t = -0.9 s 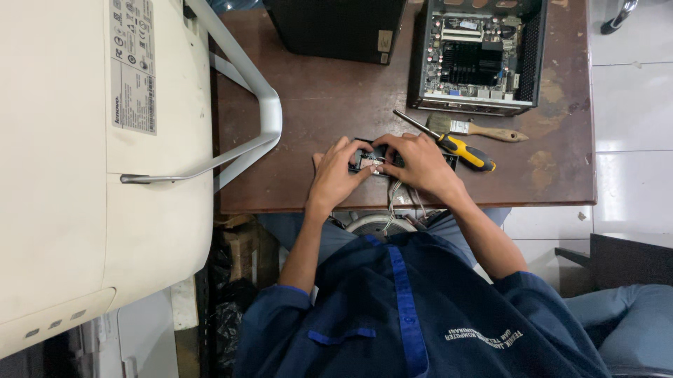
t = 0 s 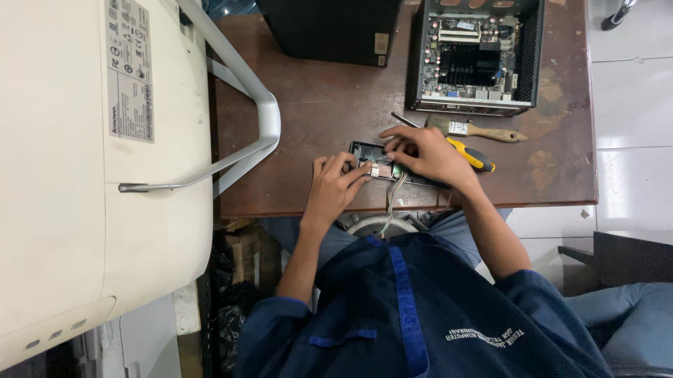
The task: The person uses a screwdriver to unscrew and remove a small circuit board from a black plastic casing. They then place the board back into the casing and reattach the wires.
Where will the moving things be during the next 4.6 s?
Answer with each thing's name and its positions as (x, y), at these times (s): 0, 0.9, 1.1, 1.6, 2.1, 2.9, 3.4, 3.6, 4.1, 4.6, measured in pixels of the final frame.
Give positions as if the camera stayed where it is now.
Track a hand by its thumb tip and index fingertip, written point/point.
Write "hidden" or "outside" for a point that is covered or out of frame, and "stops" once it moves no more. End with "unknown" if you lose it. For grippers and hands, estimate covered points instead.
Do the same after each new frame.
black plastic casing: (401, 166) (400, 162) (401, 163) (401, 163) (402, 162) (399, 169) (403, 177) (404, 183) (418, 195) (422, 203)
small orange circuit board with wires: (380, 170) (376, 177) (376, 175) (379, 175) (379, 175) (380, 178) (384, 182) (386, 189) (398, 183) (408, 186)
left hand: (368, 177)/(369, 168) (370, 184)/(369, 183) (370, 184)/(369, 181) (371, 182)/(371, 184) (373, 182)/(374, 177) (369, 178)/(354, 161) (373, 185)/(362, 162) (376, 187)/(370, 166) (389, 189)/(382, 149) (405, 187)/(393, 152)
right hand: (390, 160)/(379, 139) (389, 190)/(389, 185) (389, 188)/(382, 186) (400, 184)/(391, 183) (394, 186)/(384, 164) (396, 190)/(393, 175) (407, 180)/(423, 151) (404, 184)/(400, 169) (397, 183)/(388, 165) (413, 187)/(395, 180)

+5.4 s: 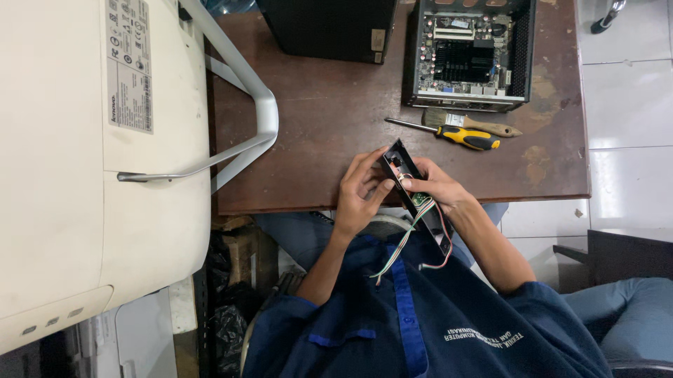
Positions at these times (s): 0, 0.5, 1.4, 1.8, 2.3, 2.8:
black plastic casing: (417, 197) (422, 201) (422, 200) (417, 199) (412, 205) (398, 178)
small orange circuit board with wires: (400, 175) (405, 181) (401, 179) (395, 184) (386, 198) (364, 182)
left hand: (392, 180)/(385, 149) (401, 181)/(389, 147) (396, 179)/(383, 148) (390, 191)/(380, 155) (386, 208)/(389, 172) (361, 191)/(341, 173)
right hand: (399, 185)/(394, 176) (401, 184)/(391, 179) (400, 181)/(391, 179) (392, 187)/(390, 176) (391, 202)/(378, 160) (426, 184)/(412, 149)

